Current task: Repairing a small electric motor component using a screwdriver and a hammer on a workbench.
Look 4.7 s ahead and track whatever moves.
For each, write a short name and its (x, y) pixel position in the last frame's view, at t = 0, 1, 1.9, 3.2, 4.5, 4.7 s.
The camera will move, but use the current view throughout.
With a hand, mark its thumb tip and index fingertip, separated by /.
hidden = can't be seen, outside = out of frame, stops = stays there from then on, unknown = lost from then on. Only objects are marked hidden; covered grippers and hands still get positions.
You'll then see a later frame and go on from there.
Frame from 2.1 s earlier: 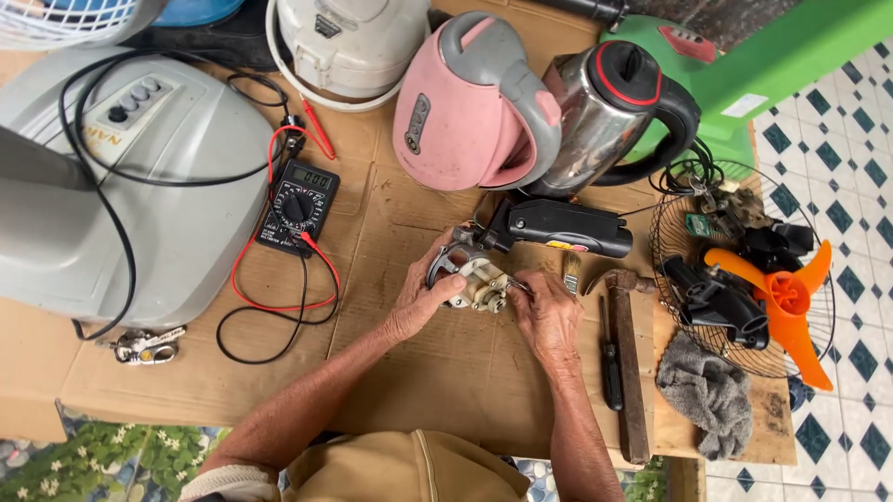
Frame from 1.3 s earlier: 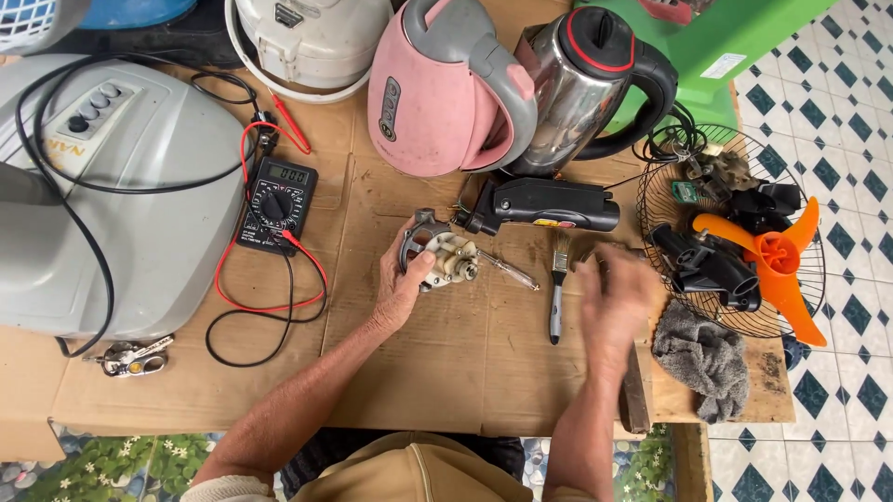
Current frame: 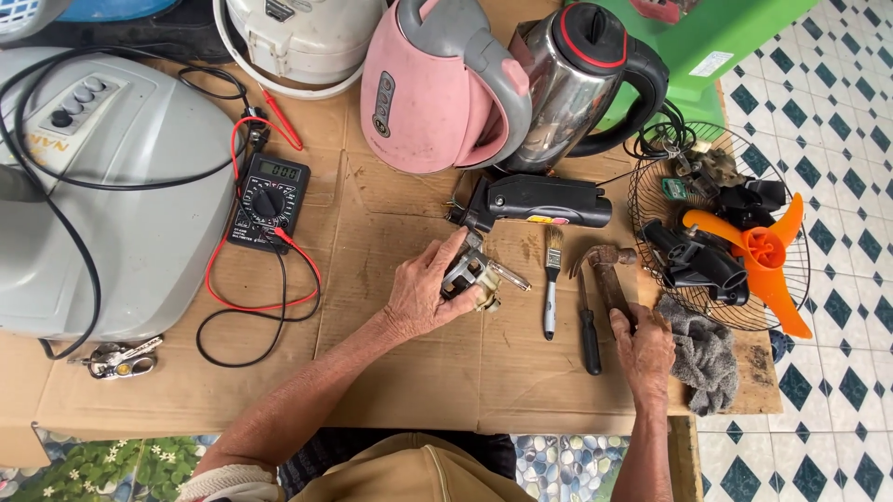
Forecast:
metal motor end housing with white gearbox: (469, 275) (456, 263) (454, 260) (443, 249) stops
rusty claw hammer: (615, 303) (630, 338) (528, 354) (503, 353) stops
left hand: (479, 293)/(467, 232) (434, 252)/(443, 227) (453, 289)/(456, 219) (464, 283)/(433, 210) (462, 285)/(432, 212) (459, 288)/(442, 214)
right hand: (613, 313)/(628, 309) (643, 335)/(639, 310) (518, 347)/(514, 328) (481, 351)/(480, 334) (509, 340)/(506, 327) (510, 334)/(506, 324)

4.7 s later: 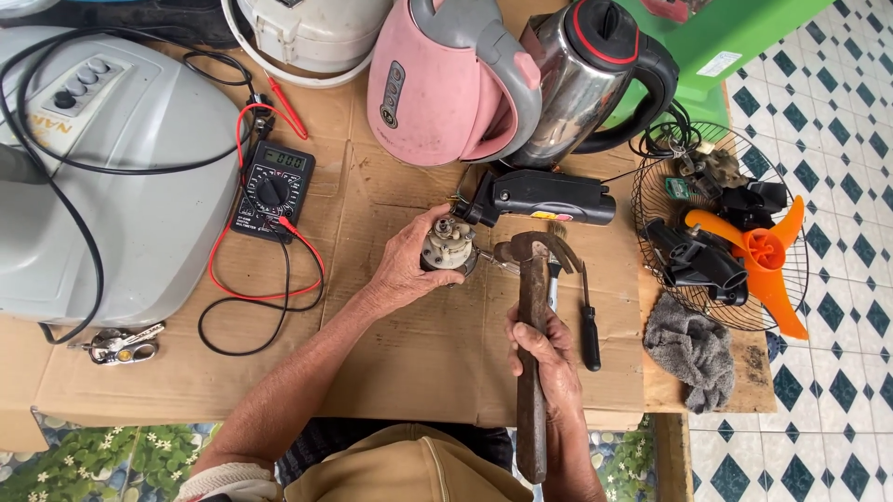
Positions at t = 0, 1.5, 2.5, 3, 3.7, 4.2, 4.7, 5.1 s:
metal motor end housing with white gearbox: (448, 244) (450, 250) (456, 260) (457, 266) (441, 268) (438, 267) (448, 256) (451, 255)
rusty claw hammer: (532, 346) (531, 339) (519, 342) (525, 326) (489, 330) (472, 333) (478, 346) (477, 348)
left hand: (464, 283)/(448, 208) (464, 290)/(456, 217) (445, 294)/(460, 222) (446, 297)/(461, 223) (443, 302)/(452, 204) (444, 296)/(447, 197) (444, 299)/(447, 201) (446, 290)/(448, 203)
right hand: (515, 328)/(511, 319) (516, 315)/(507, 310) (499, 326)/(494, 318) (505, 314)/(500, 306) (465, 326)/(463, 318) (447, 328)/(448, 318) (456, 350)/(455, 338) (456, 345)/(454, 337)

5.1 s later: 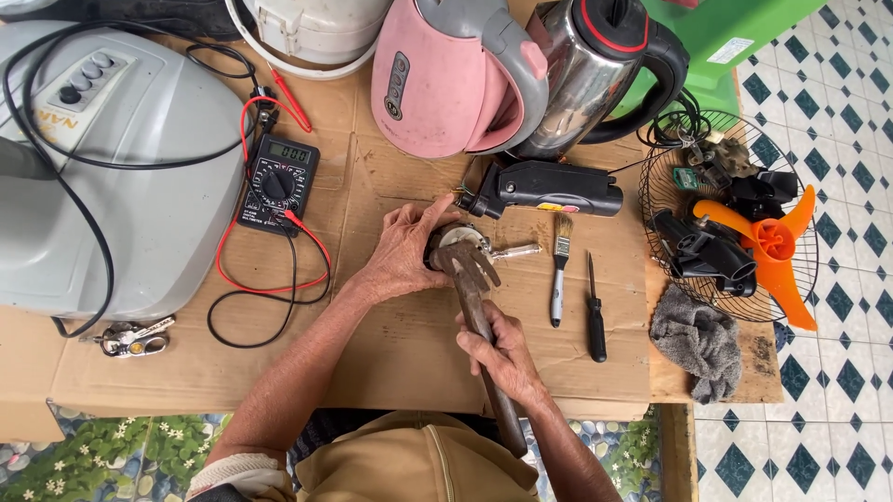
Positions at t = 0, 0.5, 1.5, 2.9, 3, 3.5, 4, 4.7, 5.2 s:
metal motor end housing with white gearbox: (458, 245) (459, 248) (466, 258) (443, 227) (431, 218) (423, 218) (422, 218) (426, 222) (430, 229)
rusty claw hammer: (484, 339) (495, 360) (631, 323) (629, 335) stops
clear-handled tester screwdriver: (513, 251) (513, 251) (513, 251) (513, 251) (513, 251) (513, 251) (485, 244) (527, 244) (472, 280)
left hand: (453, 281)/(455, 193) (461, 285)/(458, 203) (457, 304)/(467, 210) (460, 260)/(435, 202) (456, 246)/(439, 205) (386, 197)/(445, 210) (377, 193)/(448, 212) (387, 198)/(452, 214) (394, 203)/(448, 214)
right hand: (463, 336)/(461, 327) (474, 359)/(473, 349) (608, 305)/(639, 308) (616, 312)/(640, 299) (617, 314)/(639, 298) (530, 272)/(529, 247) (511, 263)/(513, 247) (535, 267)/(544, 258) (473, 279)/(474, 273)

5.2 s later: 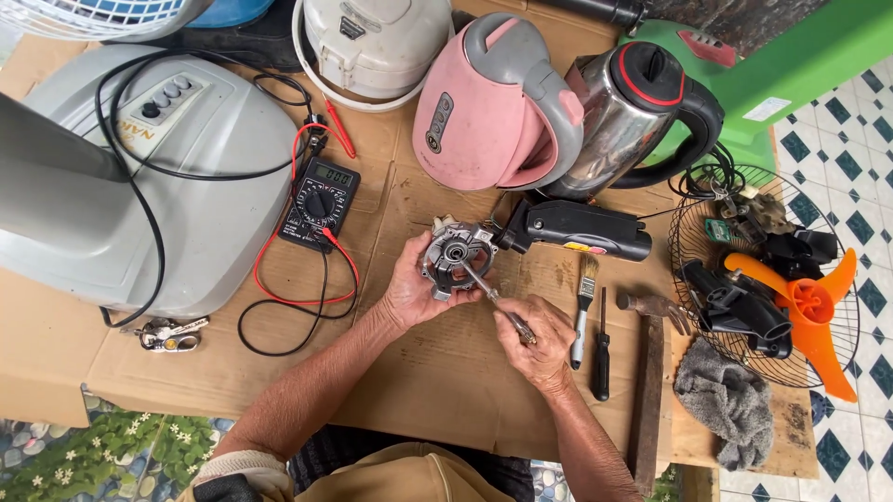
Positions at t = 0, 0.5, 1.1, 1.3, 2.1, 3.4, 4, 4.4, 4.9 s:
clear-handled tester screwdriver: (500, 303) (486, 294) (490, 293) (499, 292) (504, 293) (508, 293) stops
right hand: (495, 308)/(497, 303) (476, 297)/(481, 285) (489, 311)/(497, 300) (500, 307)/(506, 298) (502, 306)/(509, 299) (506, 299)/(518, 297) (516, 296)/(522, 295) stops

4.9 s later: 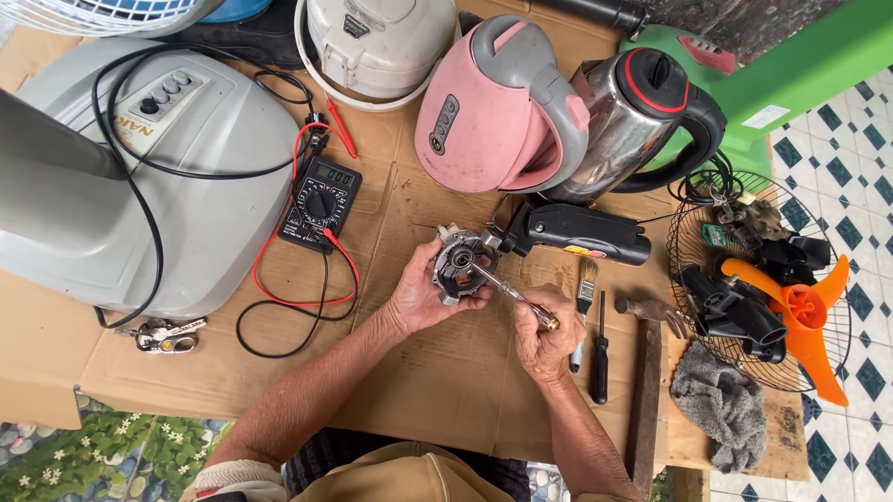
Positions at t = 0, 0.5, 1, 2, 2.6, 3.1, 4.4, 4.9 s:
clear-handled tester screwdriver: (515, 296) (511, 295) (499, 295) (502, 283) (501, 297) (504, 304) (512, 302) (504, 300)
right hand: (518, 302)/(525, 299) (509, 298)/(517, 295) (497, 302)/(504, 296) (498, 294)/(509, 283) (502, 307)/(507, 299) (503, 310)/(508, 305) (514, 311)/(517, 306) (506, 310)/(508, 305)

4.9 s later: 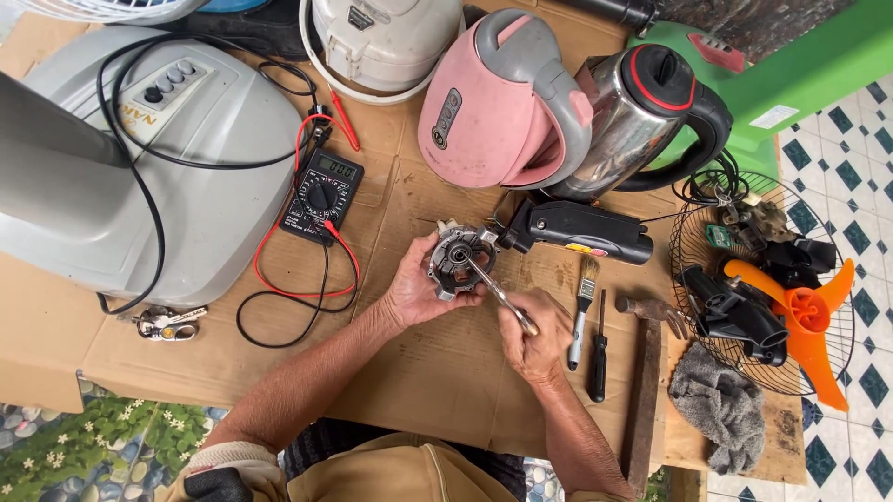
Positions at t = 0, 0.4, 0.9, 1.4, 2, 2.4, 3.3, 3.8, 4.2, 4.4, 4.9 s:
metal motor end housing with white gearbox: (462, 259) (459, 257) (448, 247) (447, 245) (530, 271) (550, 249) (573, 223) (571, 223) (570, 224) (570, 224) (551, 224)
clear-handled tester screwdriver: (502, 296) (512, 291) (560, 271) (520, 264) hidden hidden (486, 262) (486, 262) (486, 262) (486, 262) hidden
left hand: (434, 230)/(478, 246) (430, 229)/(478, 247) (413, 221)/(474, 243) (405, 221)/(481, 237) (495, 237)/(552, 272) (521, 213)/(565, 253) unknown
right hand: (504, 305)/(507, 301) (520, 300)/(523, 296) (595, 272)/(580, 272) (521, 266)/(524, 254) (574, 279)/(560, 241) (600, 254)/(593, 206) (621, 203)/(612, 169) (615, 205)/(609, 174) (614, 203)/(605, 173) (615, 204)/(612, 176) (590, 203)/(597, 179)

